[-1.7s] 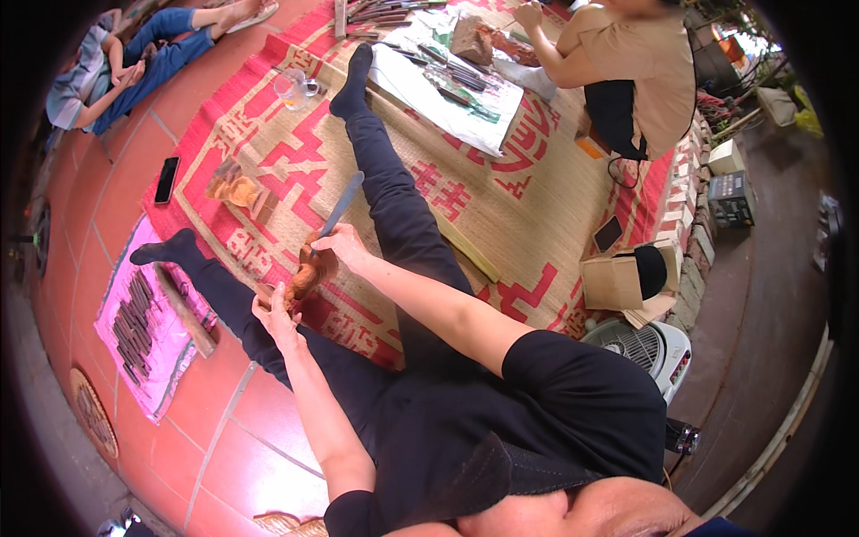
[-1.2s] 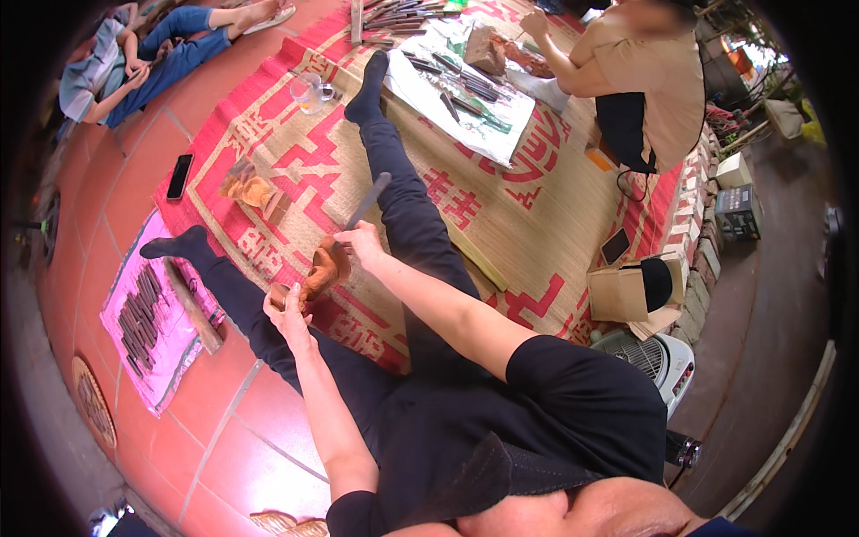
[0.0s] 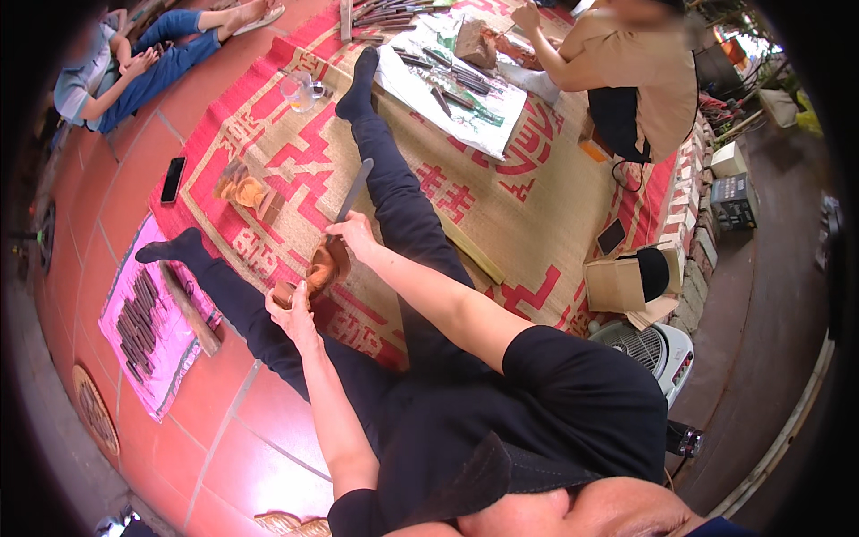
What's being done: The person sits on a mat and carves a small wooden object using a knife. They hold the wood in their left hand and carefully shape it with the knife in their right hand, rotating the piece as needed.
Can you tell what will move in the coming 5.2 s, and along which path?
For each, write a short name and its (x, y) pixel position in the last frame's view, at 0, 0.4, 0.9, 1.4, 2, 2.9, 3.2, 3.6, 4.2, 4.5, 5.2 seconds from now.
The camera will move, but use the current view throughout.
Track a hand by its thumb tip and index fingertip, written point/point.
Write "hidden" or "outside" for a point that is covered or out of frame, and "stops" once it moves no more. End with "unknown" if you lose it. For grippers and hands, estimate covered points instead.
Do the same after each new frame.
long flat carving knife: (353, 195) (356, 192) (361, 196) (355, 201) (362, 196) (367, 205) (366, 203) (367, 204) (355, 206) (364, 202) (364, 198)
left hand: (300, 284)/(272, 293) (302, 284)/(274, 291) (315, 289)/(281, 295) (324, 288)/(286, 294) (336, 303)/(294, 306) (334, 302)/(294, 307) (332, 300)/(293, 306) (322, 299)/(290, 306) (315, 297)/(288, 304) stops
right hand: (329, 229)/(330, 226) (333, 226)/(335, 222) (335, 227)/(339, 222) (337, 239)/(339, 235) (342, 234)/(344, 232) (344, 236)/(344, 232) (346, 238)/(344, 234) (343, 241)/(344, 237) (334, 241)/(333, 234) stops

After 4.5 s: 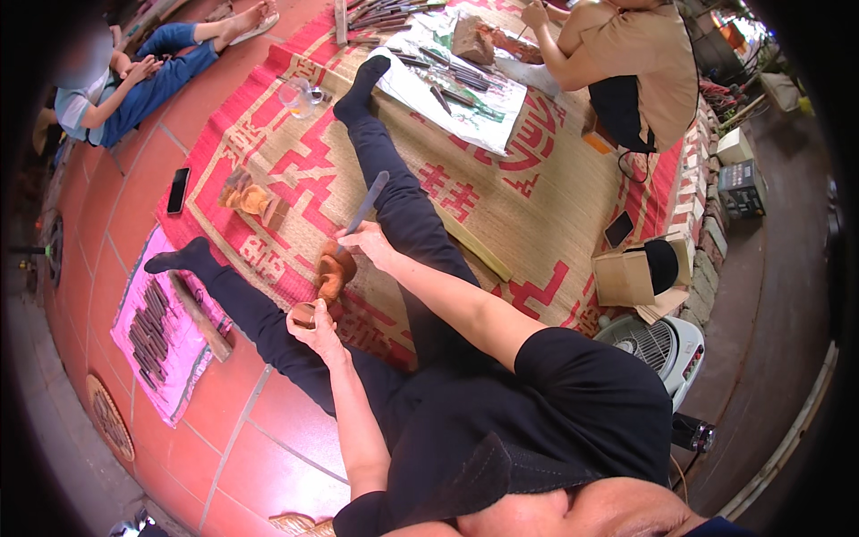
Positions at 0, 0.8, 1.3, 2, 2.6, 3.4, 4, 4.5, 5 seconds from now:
long flat carving knife: (365, 205) (365, 202) (349, 206) (363, 200) (345, 211) (356, 213) (354, 217) (362, 215) (355, 217)
left hand: (319, 301)/(294, 311) (320, 297)/(292, 306) (323, 295)/(291, 303) (332, 296)/(294, 303) (339, 296)/(297, 297) (355, 299)/(313, 277) (353, 294)/(313, 296) (340, 300)/(296, 284) (328, 296)/(303, 280)
right hand: (340, 242)/(341, 237) (338, 240)/(339, 235) (335, 245)/(337, 240) (341, 237)/(343, 234) (337, 249)/(337, 244) (347, 251)/(346, 246) (351, 255)/(351, 252) (346, 255)/(344, 240) (346, 256)/(340, 244)

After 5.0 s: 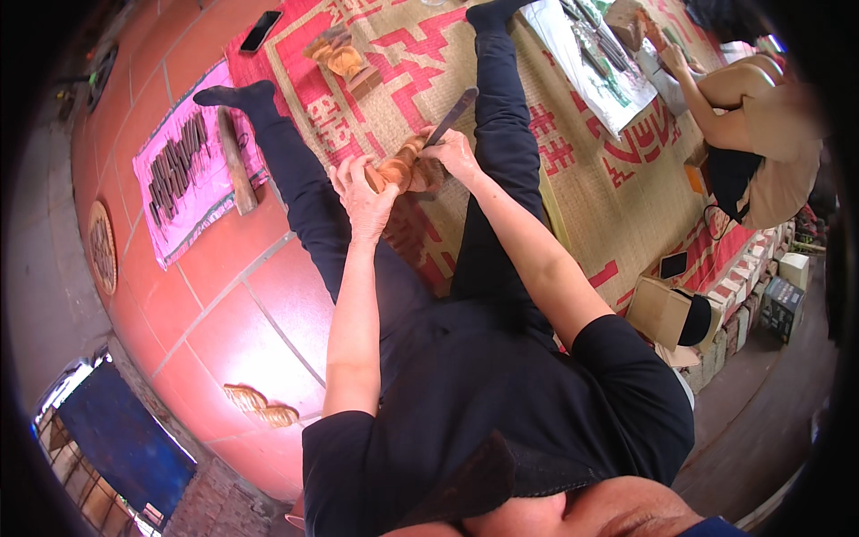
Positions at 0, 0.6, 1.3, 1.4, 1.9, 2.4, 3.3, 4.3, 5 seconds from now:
long flat carving knife: (448, 119) (471, 118) (468, 113) (473, 115) (473, 118) (457, 119) (453, 119) (463, 122) (463, 119)
right hand: (423, 153)/(421, 139) (432, 135)/(433, 128) (431, 138)/(433, 132) (432, 136)/(434, 131) (432, 137)/(433, 132) (425, 144)/(427, 135) (422, 149)/(423, 138) (425, 144)/(428, 142) (423, 141)/(424, 137)

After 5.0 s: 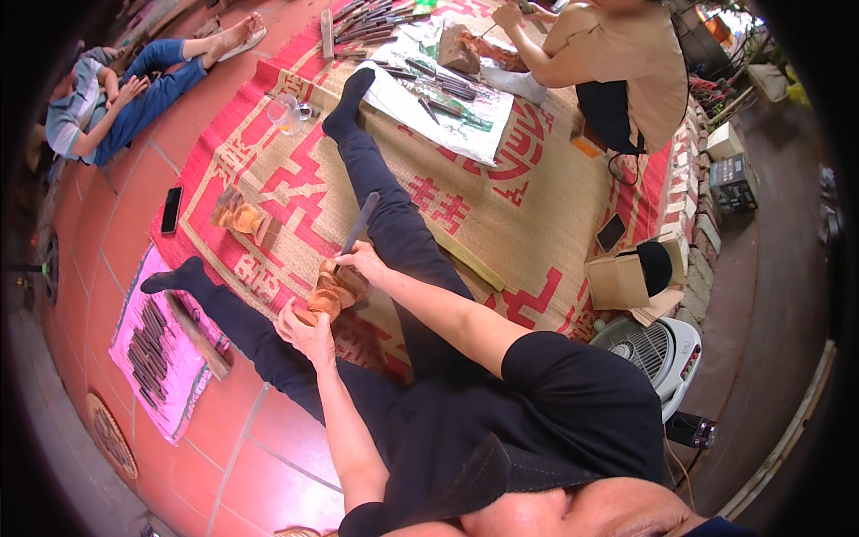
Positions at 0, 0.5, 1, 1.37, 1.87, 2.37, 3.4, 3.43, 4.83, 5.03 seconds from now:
long flat carving knife: (358, 226) (351, 228) (347, 228) (347, 228) (348, 224) (358, 220) (359, 217) (356, 217) (340, 222) (353, 213)
left hand: (319, 314)/(292, 301) (317, 317)/(289, 304) (322, 314)/(294, 301) (322, 314)/(294, 300) (329, 312)/(298, 298) (333, 313)/(302, 300) (342, 314)/(313, 297) stops

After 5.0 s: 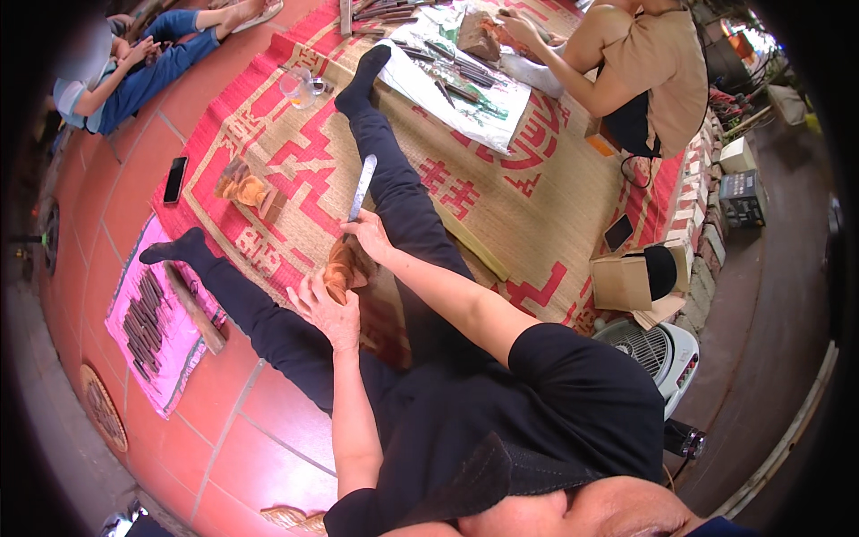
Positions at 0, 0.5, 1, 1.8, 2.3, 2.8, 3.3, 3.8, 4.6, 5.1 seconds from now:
left hand: (345, 293)/(320, 272) (347, 294)/(324, 273) (356, 295)/(336, 274) (365, 296)/(350, 271) (362, 296)/(345, 272) (356, 296)/(336, 274) (351, 292)/(330, 271) (349, 292)/(327, 271) (344, 290)/(318, 271) (341, 289)/(312, 272)

